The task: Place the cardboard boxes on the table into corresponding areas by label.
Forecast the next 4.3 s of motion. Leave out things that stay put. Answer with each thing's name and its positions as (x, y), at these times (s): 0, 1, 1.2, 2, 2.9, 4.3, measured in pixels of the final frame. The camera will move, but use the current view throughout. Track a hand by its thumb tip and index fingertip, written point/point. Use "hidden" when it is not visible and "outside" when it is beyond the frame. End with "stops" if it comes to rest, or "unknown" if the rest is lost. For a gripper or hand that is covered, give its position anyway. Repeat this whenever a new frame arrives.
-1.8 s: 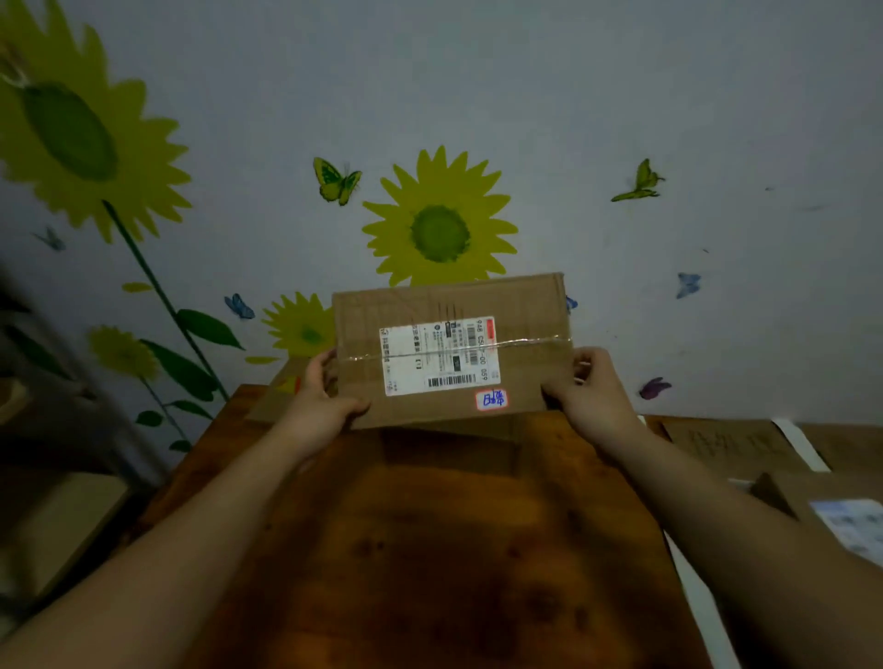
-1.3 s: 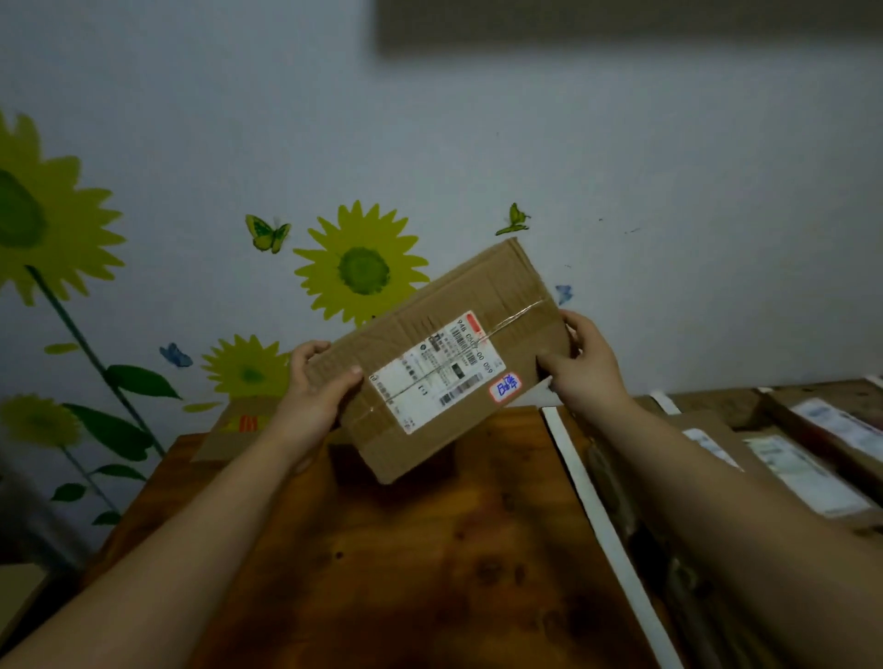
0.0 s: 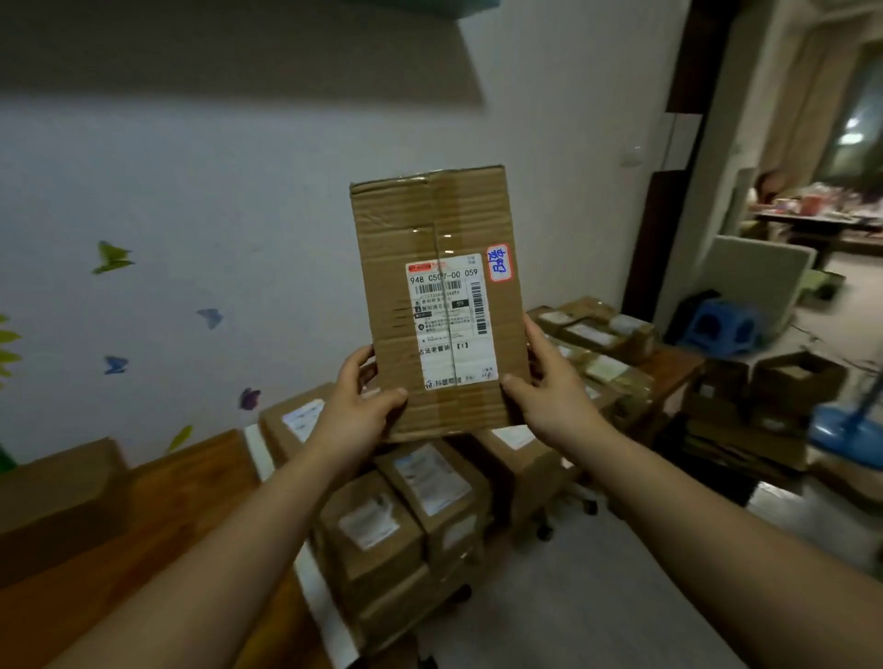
cardboard box with red-marked label and small handwritten sticker: (441, 303) (723, 248) (743, 247) (680, 275) (698, 337) hidden
left hand: (403, 385)/(382, 341) (687, 291)/(668, 262) (713, 281)/(694, 258) (645, 272)/(620, 273) (699, 352)/(674, 341) (621, 356)/(580, 345)
right hand: (498, 371)/(506, 307) (748, 291)/(773, 257) (763, 268)/(787, 237) (726, 266)/(729, 261) (718, 333)/(706, 324) (632, 316)/(605, 307)

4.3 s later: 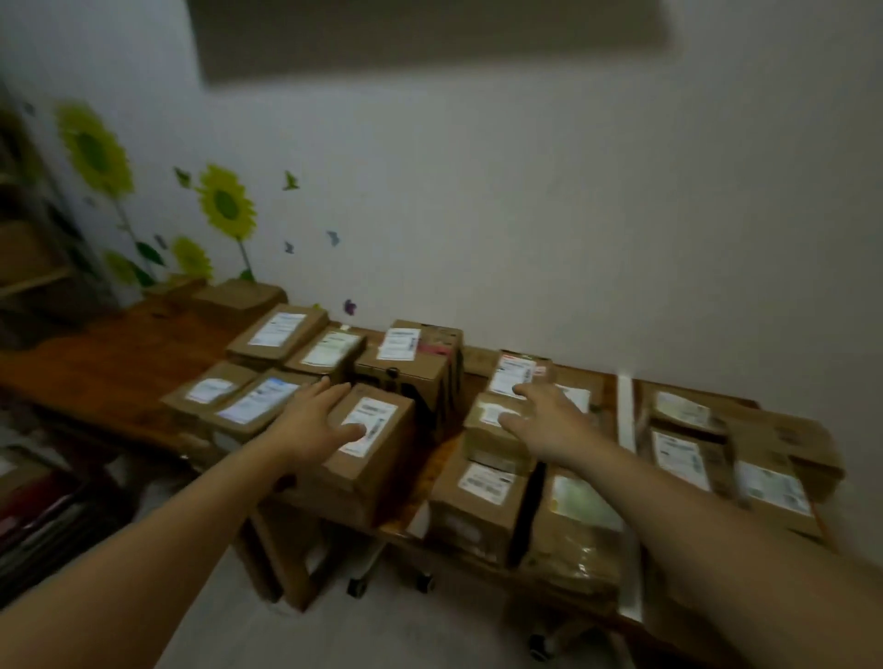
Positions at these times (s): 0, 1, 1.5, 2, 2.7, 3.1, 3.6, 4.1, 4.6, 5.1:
creased cardboard box with yellow-marked label: (239, 301) (239, 301) (239, 301) (239, 301) (236, 301) (230, 304) (206, 306) (199, 311) (197, 283) (166, 238)
left hand: (366, 421)/(350, 377) (49, 330)/(28, 309) (30, 290)/(29, 276) (129, 279)/(130, 270) (207, 290)/(210, 293) (195, 303)/(204, 288) (180, 280)/(181, 293) (174, 287)/(175, 297) (151, 291)/(160, 281) (126, 248)/(134, 231)
right hand: (496, 411)/(510, 384) (166, 296)/(183, 285) (134, 292)/(157, 285) (192, 288)/(216, 289) (238, 295)/(254, 300) (230, 304)/(247, 297) (224, 281)/(238, 295) (210, 290)/(225, 303) (190, 295)/(216, 286) (148, 257)/(165, 245)

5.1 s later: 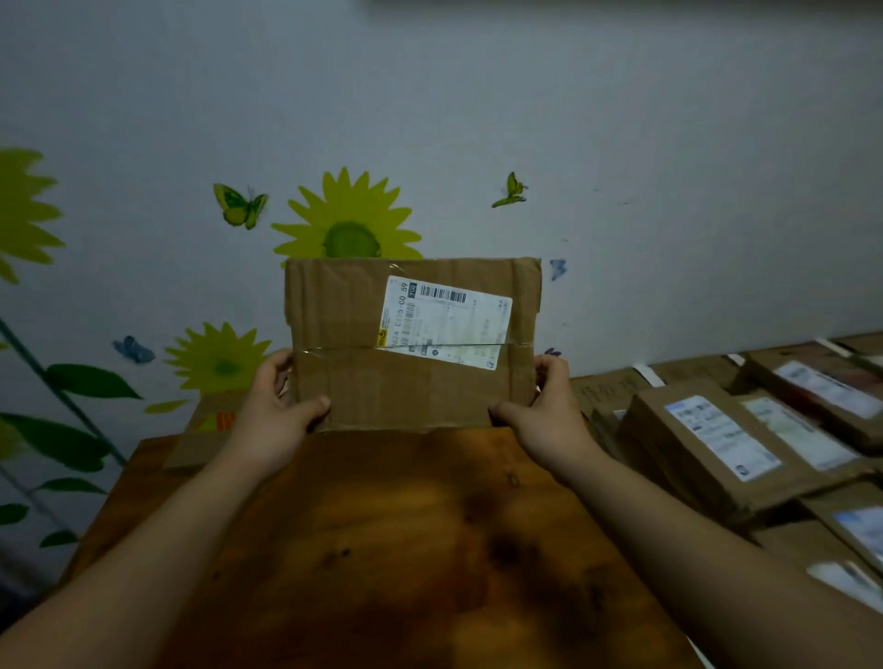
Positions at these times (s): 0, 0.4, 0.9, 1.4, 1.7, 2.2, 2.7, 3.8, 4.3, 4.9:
creased cardboard box with yellow-marked label: (413, 343) (445, 377) (732, 341) outside outside outside outside outside outside outside
left hand: (326, 395)/(300, 350) (351, 395)/(326, 351) (687, 420)/(612, 322) outside outside outside outside outside outside outside
right hand: (487, 400)/(520, 359) (534, 419)/(579, 373) outside outside outside outside outside outside outside outside

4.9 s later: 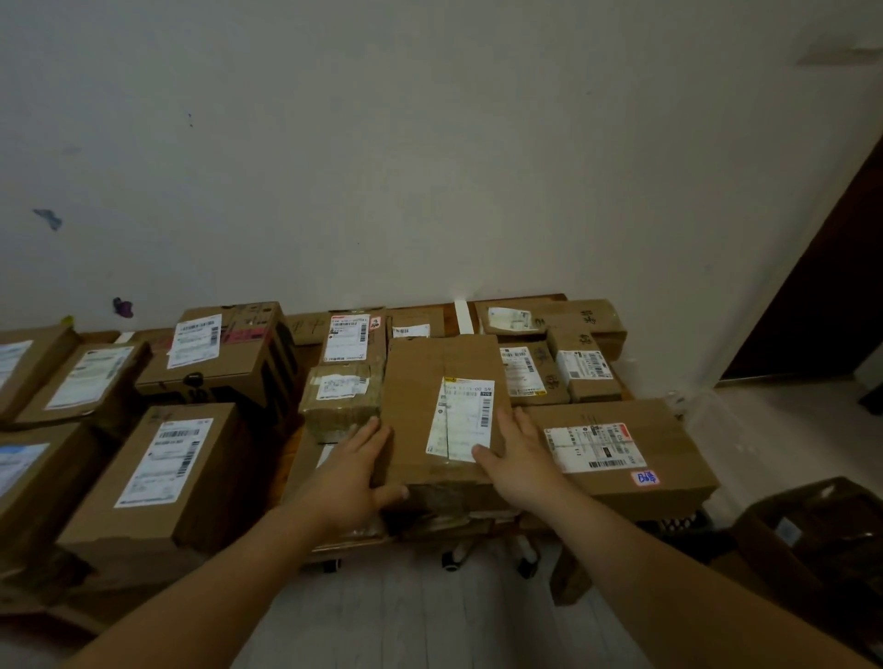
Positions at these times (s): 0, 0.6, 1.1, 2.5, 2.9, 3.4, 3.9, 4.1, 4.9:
left hand: (410, 481)/(385, 414) (306, 452)/(290, 396) outside outside outside outside outside outside outside
right hand: (474, 441)/(494, 395) (418, 427)/(442, 378) (14, 415)/(77, 358) outside outside outside outside outside outside

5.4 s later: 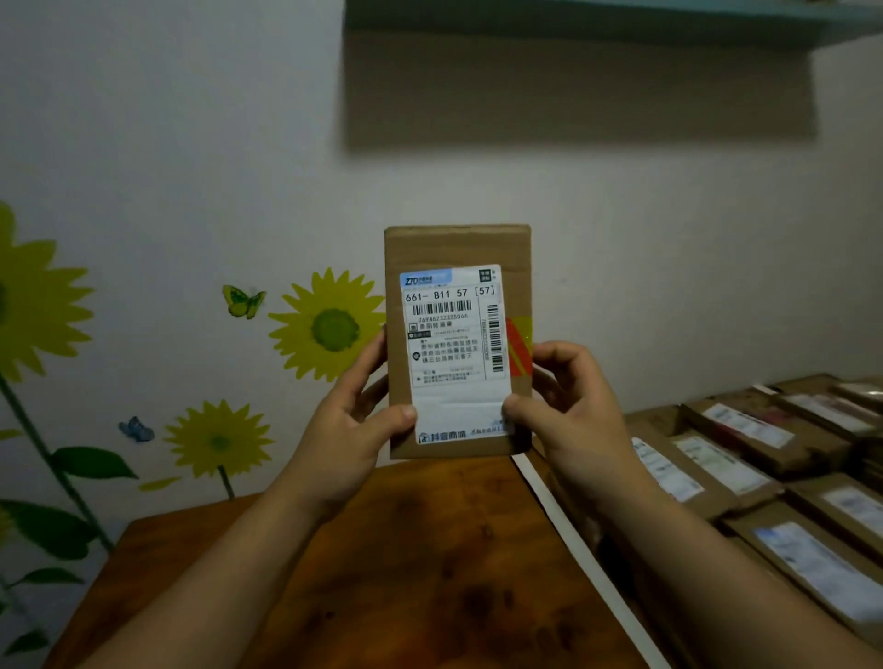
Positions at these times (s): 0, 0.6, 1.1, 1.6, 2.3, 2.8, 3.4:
small cardboard box with yellow and red tape: (458, 341) (534, 399) outside outside outside outside outside
left hand: (412, 398)/(380, 322) (489, 471)/(464, 385) (829, 496)/(792, 418) outside outside outside outside
right hand: (502, 398)/(523, 355) (571, 482)/(609, 396) outside outside outside outside outside

